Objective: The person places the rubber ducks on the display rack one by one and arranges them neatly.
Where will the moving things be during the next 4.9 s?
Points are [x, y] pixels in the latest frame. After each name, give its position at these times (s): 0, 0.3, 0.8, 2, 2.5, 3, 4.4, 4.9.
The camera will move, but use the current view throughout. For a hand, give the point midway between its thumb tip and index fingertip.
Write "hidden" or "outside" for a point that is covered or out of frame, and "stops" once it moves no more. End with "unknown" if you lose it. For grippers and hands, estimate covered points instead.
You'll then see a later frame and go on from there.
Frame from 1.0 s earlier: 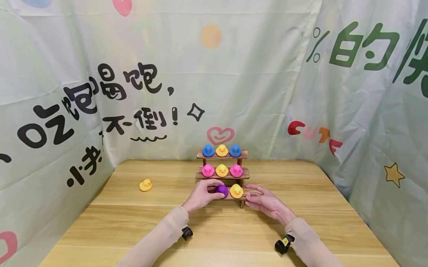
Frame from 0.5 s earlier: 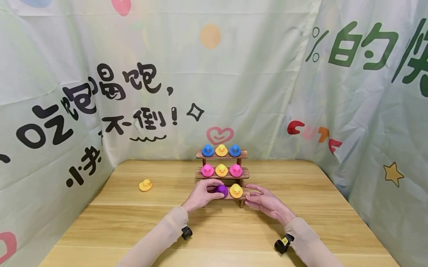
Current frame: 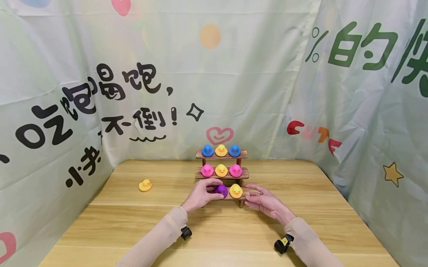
left hand: [227, 191] [223, 190] [209, 186] [176, 180] [163, 177] [151, 177] [153, 184] [155, 181]

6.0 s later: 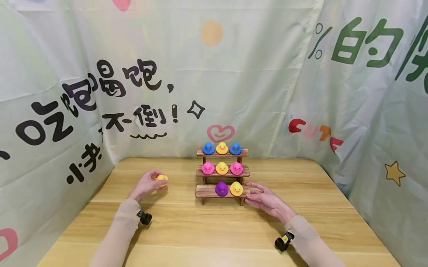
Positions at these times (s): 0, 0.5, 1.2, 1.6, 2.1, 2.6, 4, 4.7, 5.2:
yellow rubber duck: [162, 180] [173, 179] [189, 183] [193, 185] [197, 188] [202, 189] [207, 189] stops
left hand: [168, 180] [179, 179] [195, 184] [198, 185] [203, 188] [208, 190] [213, 189] stops

